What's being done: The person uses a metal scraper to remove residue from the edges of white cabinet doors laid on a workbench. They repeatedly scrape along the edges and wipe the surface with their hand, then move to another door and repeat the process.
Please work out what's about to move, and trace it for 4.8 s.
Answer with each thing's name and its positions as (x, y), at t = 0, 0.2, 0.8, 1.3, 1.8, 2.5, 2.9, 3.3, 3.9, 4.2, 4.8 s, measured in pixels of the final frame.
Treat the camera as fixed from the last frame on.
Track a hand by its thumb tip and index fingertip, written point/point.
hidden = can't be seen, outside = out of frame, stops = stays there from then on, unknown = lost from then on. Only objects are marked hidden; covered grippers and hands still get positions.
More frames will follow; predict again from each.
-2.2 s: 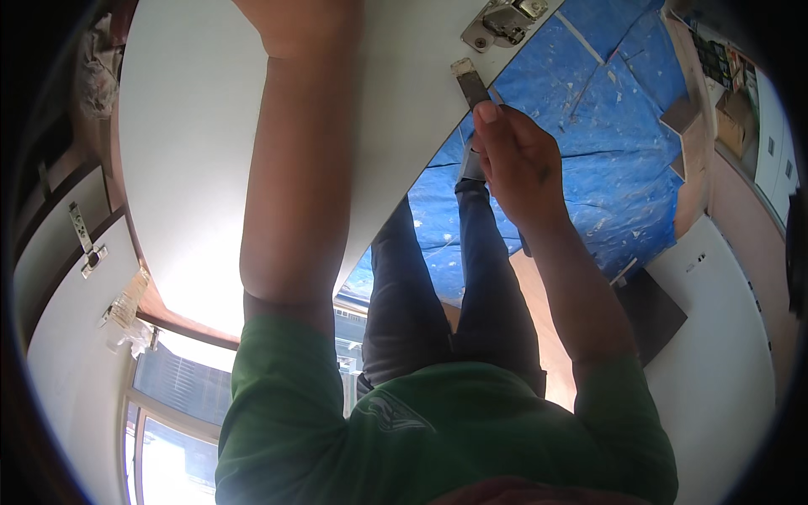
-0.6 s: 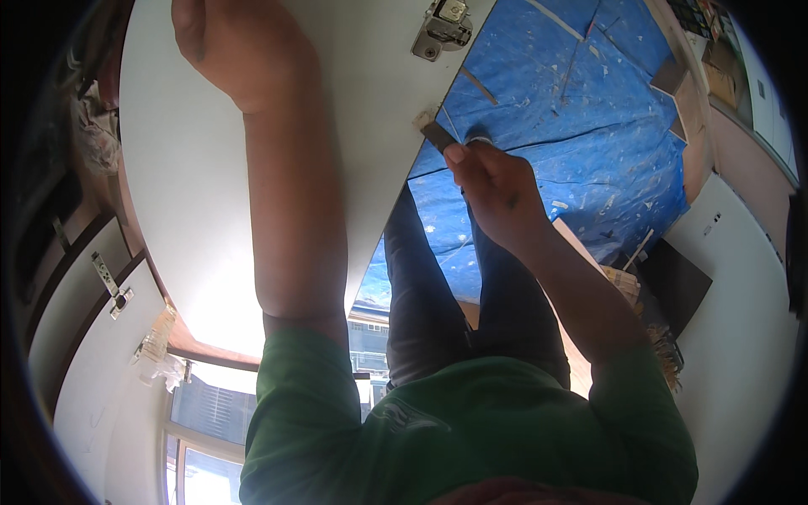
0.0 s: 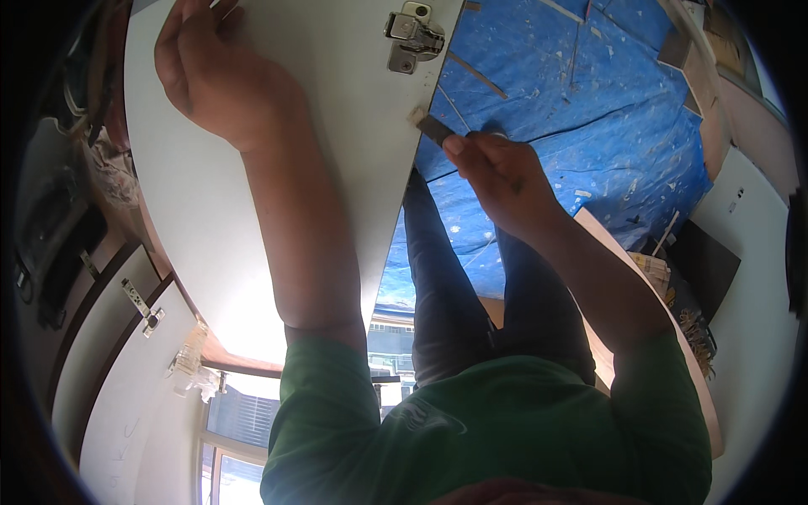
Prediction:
flat metal file scraper with black handle: (438, 131) (447, 111) (442, 123) (441, 80) (453, 154) (598, 192) (583, 224) (555, 253) (552, 213) (550, 202) (537, 213)
left hand: (193, 12)/outside (193, 15)/outside (192, 15)/outside (190, 17)/outside (194, 11)/outside (472, 144)/(457, 83) (449, 177)/(452, 121) (429, 188)/(423, 136) (448, 319)/(449, 284) (474, 336)/(471, 297) (236, 159)/(187, 153)
right hand: (450, 135)/(467, 172) (453, 120)/(471, 161) (450, 135)/(472, 172) (447, 99)/(466, 141) (463, 162)/(477, 194) (597, 195)/(593, 219) (582, 232)/(578, 237) (561, 265)/(554, 268) (550, 244)/(551, 233) (548, 228)/(553, 222) (535, 237)/(541, 191)

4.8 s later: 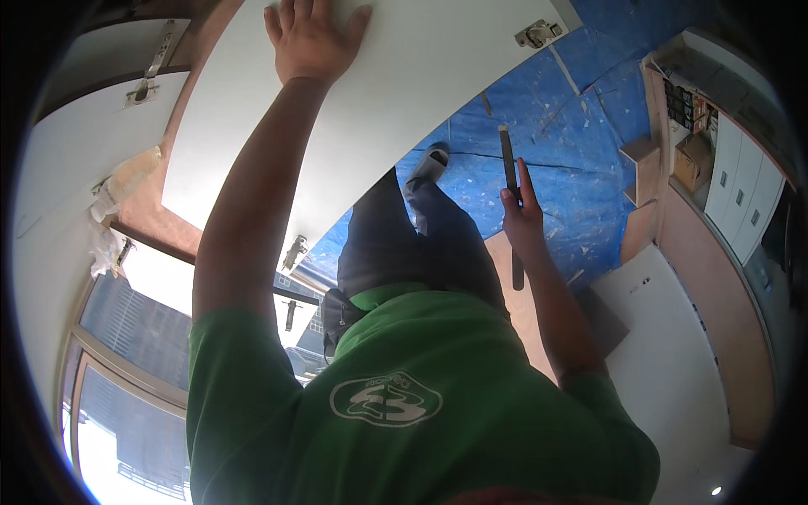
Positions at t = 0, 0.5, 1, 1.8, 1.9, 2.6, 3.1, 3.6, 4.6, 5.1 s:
flat metal file scraper with black handle: (511, 177) (490, 112) (485, 110) (484, 74) (481, 85) (493, 60) (480, 100) (511, 60) (504, 71) (487, 92)
right hand: (505, 192)/(519, 164) (488, 150)/(494, 120) (483, 148)/(489, 120) (480, 118)/(485, 89) (480, 125)/(484, 99) (487, 102)/(495, 72) (479, 134)/(483, 109) (505, 99)/(513, 70) (505, 108)/(510, 80) (483, 133)/(487, 105)

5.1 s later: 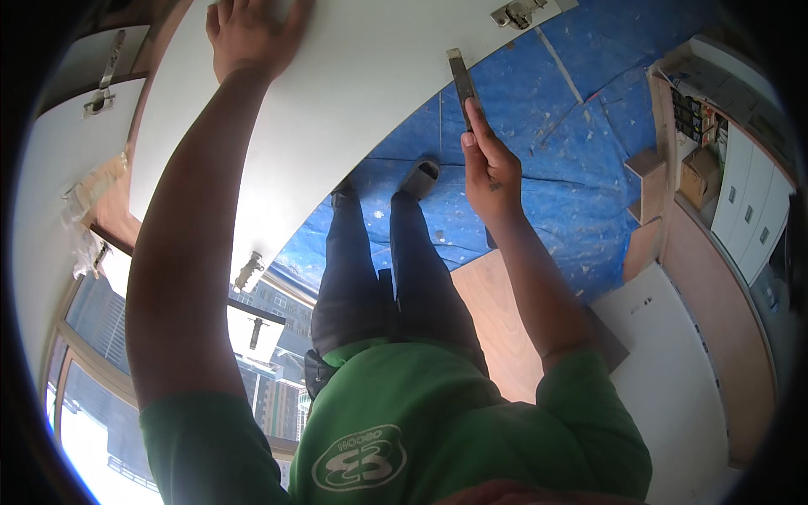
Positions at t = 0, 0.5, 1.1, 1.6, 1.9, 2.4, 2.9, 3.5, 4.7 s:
flat metal file scraper with black handle: (465, 88) (429, 98) (427, 104) (410, 140) (422, 118) (429, 97) (430, 83) (402, 150) (381, 153)
right hand: (461, 139)/(465, 103) (439, 142)/(436, 108) (432, 151)/(430, 118) (424, 176)/(419, 143) (433, 160)/(431, 128) (434, 141)/(435, 101) (429, 133)/(436, 93) (413, 193)/(410, 161) (396, 184)/(392, 154)

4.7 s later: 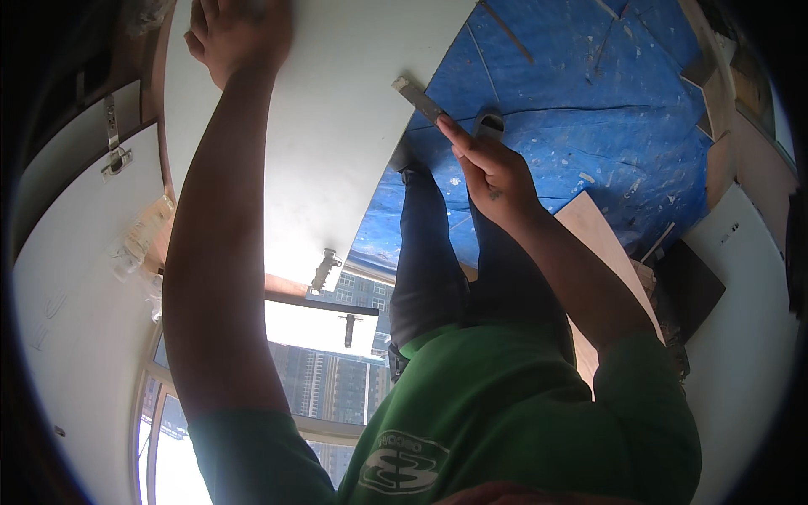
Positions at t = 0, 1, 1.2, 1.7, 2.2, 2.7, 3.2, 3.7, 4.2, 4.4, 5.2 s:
flat metal file scraper with black handle: (428, 109) (432, 53) (452, 3) (533, 134) (575, 148) outside outside outside (491, 11) outside outside
left hand: outside outside outside outside (494, 14)/outside (417, 121)/(429, 68) (386, 124)/(428, 75) (398, 123)/(431, 75) (401, 123)/(432, 76) unknown
right hand: (456, 139)/(439, 105) (458, 99)/(445, 53) (464, 91)/(455, 45) (532, 170)/(532, 143) (566, 163)/(577, 139) (547, 15)/outside (515, 18)/outside (506, 42)/(500, 3) (512, 42)/(505, 8) (520, 11)/outside (495, 48)/(484, 10)

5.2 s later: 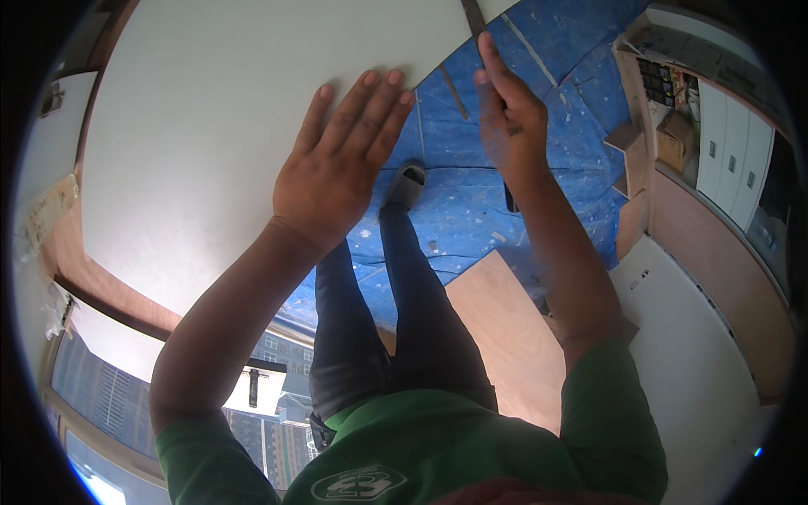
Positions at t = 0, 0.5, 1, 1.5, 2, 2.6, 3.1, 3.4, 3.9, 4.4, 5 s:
flat metal file scraper with black handle: (476, 23) (532, 144) (555, 137) (490, 47) (420, 130) (376, 107) (414, 117) (395, 140) (386, 152) (422, 184) (346, 154)
left hand: (344, 146)/(404, 94) (475, 44)/outside (499, 50)/outside (344, 259)/(351, 246) (188, 85)/(175, 49) (195, 76)/(181, 36) (193, 77)/(179, 39) (190, 80)/(172, 39) (179, 83)/(160, 41) (184, 86)/(164, 41) (191, 77)/(175, 33)
right hand: (470, 83)/(475, 42) (524, 167)/(535, 138) (551, 153)/(557, 128) (476, 65)/(484, 32) (423, 183)/(422, 143) (380, 162)/(384, 117) (368, 121)/(361, 128) (346, 143)/(346, 144) (371, 145)/(359, 142) (425, 206)/(410, 213) (363, 175)/(361, 193)

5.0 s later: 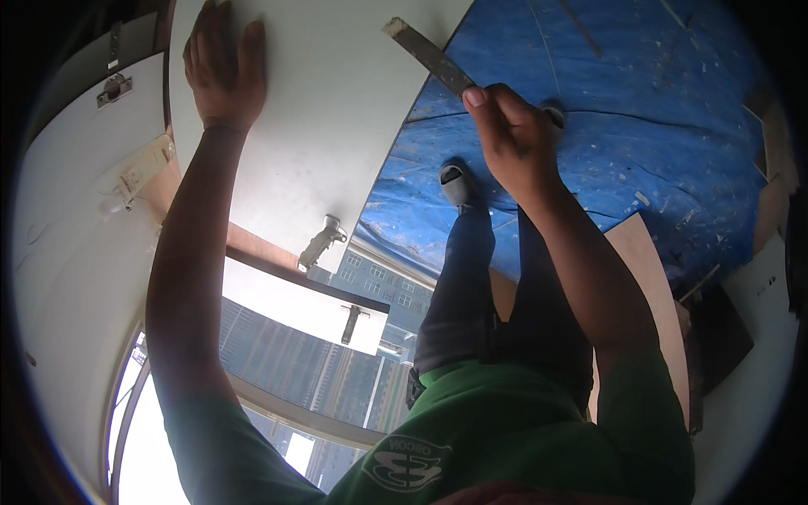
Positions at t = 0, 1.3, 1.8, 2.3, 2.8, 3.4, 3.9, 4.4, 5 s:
flat metal file scraper with black handle: (446, 71) outside outside (477, 32) (407, 180) (428, 177) (420, 179) (403, 120) (411, 140)
left hand: (255, 26)/outside (256, 27)/(225, 2) (261, 28)/(229, 3) (261, 29)/(229, 5) (268, 30)/(233, 2) (262, 10)/outside (261, 6)/outside (257, 9)/outside (255, 11)/outside
right hand: (467, 92)/(472, 115) (484, 20)/(496, 61) (492, 36)/(500, 73) (509, 35)/(514, 74) (438, 187)/(457, 203) (441, 202)/(448, 214) (427, 194)/(439, 207) (417, 148)/(425, 166) (422, 163)/(430, 177)

